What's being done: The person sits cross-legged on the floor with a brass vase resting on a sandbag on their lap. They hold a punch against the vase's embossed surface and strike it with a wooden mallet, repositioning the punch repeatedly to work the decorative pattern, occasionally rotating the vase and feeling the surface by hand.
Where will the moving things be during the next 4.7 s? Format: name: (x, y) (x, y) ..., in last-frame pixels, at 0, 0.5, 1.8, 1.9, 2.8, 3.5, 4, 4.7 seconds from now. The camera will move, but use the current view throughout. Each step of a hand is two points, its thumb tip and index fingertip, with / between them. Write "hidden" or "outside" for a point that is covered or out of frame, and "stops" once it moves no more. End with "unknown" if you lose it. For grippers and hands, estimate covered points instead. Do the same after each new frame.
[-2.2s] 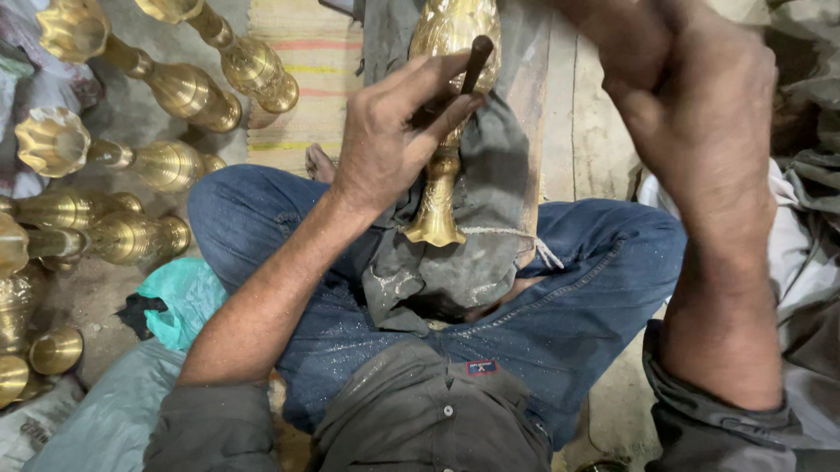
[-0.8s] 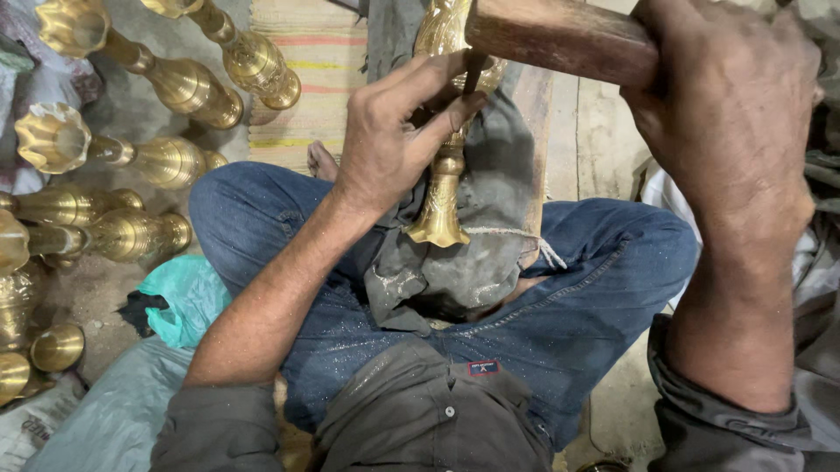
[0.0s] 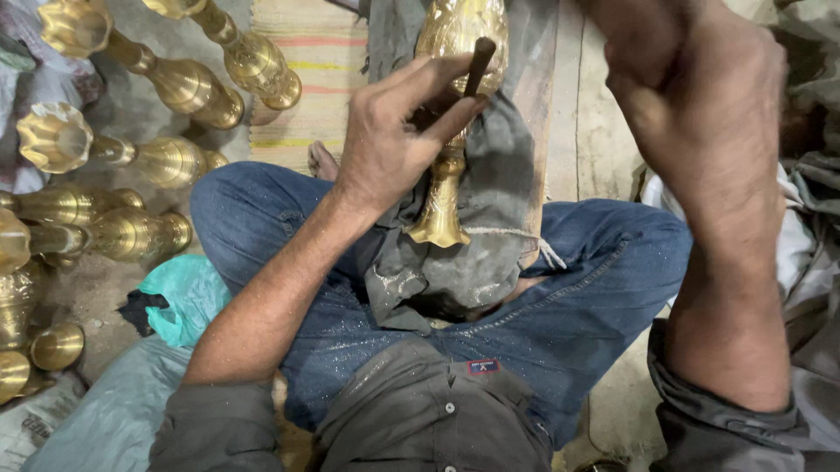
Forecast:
dark metal punch: (475, 73) (475, 72) (478, 75) (466, 75) (496, 60) (513, 65) (512, 60) (521, 62)
wooden block mallet: (633, 29) (654, 27) (585, 38) (574, 59) (607, 55) (673, 51) (613, 63) (656, 63)
left hand: (476, 112)/(470, 66) (475, 108)/(473, 62) (472, 111)/(470, 66) (459, 98)/(457, 54) (494, 93)/(499, 38) (506, 96)/(511, 43) (510, 90)/(515, 33) (511, 96)/(520, 42)
right hand: (639, 78)/(645, 55) (643, 69)/(662, 52) (624, 90)/(643, 58) (632, 87)/(656, 66) (616, 96)/(643, 74) (633, 95)/(665, 88) (628, 104)/(663, 83) (636, 115)/(666, 89)

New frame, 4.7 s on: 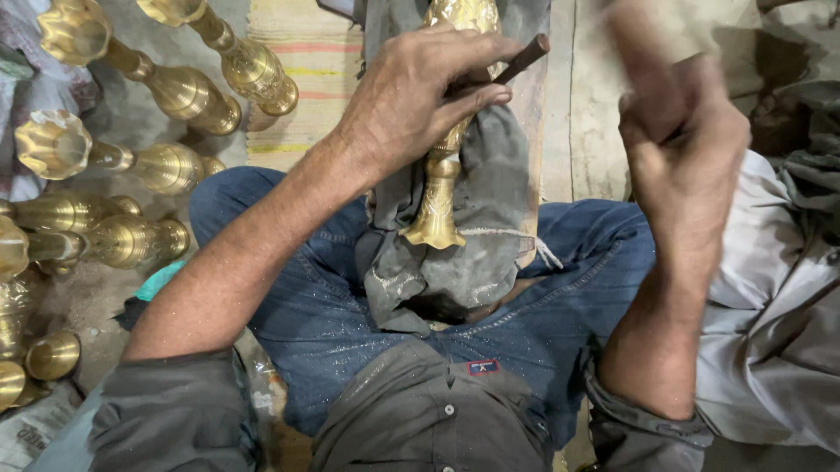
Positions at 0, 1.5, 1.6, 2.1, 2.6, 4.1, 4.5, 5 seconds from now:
dark metal punch: (514, 66) (514, 84) (515, 82) (515, 82) (513, 85) (509, 101) (509, 105) (503, 116)
wooden block mallet: (646, 66) (602, 97) (677, 90) (695, 78) (621, 108) (613, 106) (606, 101) (602, 113)
left hand: (505, 99)/(513, 46) (505, 117)/(520, 58) (505, 118)/(521, 61) (506, 116)/(518, 62) (503, 120)/(515, 65) (497, 134)/(514, 82) (492, 135)/(512, 87) (492, 142)/(509, 98)
right hand: (627, 117)/(657, 91) (622, 118)/(645, 119) (623, 120)/(650, 108) (619, 136)/(650, 118) (625, 132)/(652, 117) (637, 129)/(655, 113) (640, 131)/(676, 106) (635, 127)/(654, 113)

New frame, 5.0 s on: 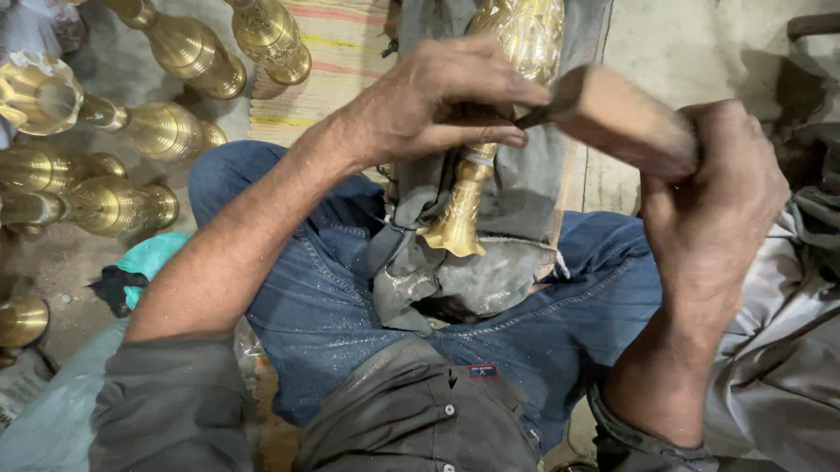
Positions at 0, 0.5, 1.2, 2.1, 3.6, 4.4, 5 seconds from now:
dark metal punch: (533, 118) (404, 3) (502, 56) (501, 54) (496, 83) (488, 89) (496, 85)
wooden block mallet: (630, 126) (586, 0) outside (634, 2) (600, 43) (589, 59) (681, 53)
left hand: (517, 143)/(541, 100) (407, 5)/outside (514, 92)/(504, 35) (510, 88)/(501, 35) (507, 106)/(496, 68) (502, 106)/(484, 69) (506, 114)/(492, 74)
right hand: (661, 145)/(685, 134) (525, 90)/outside (642, 48)/outside (703, 31)/(726, 34) (698, 70)/(723, 50) (688, 104)/(701, 89) (713, 103)/(708, 79)

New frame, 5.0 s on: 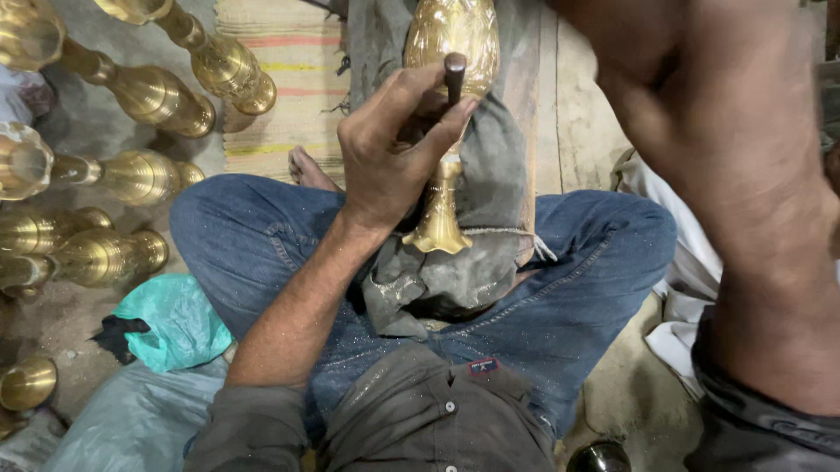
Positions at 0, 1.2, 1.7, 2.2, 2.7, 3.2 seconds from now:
engraved brass vase: (449, 87) (449, 87) (449, 87) (442, 82) (451, 67) (450, 73)
dark metal punch: (454, 84) (444, 118) (418, 114) (457, 193) (467, 53) (456, 91)
wooden block mallet: (623, 26) (559, 78) (572, 70) outside outside (562, 53)
left hand: (469, 111)/(449, 74) (472, 123)/(461, 87) (439, 131)/(427, 106) (483, 207)/(473, 178) (471, 90)/(461, 36) (474, 105)/(465, 72)
right hand: (664, 69)/(653, 47) (633, 81)/(651, 63) (575, 93)/(609, 54) outside (511, 0)/outside (627, 73)/(623, 26)

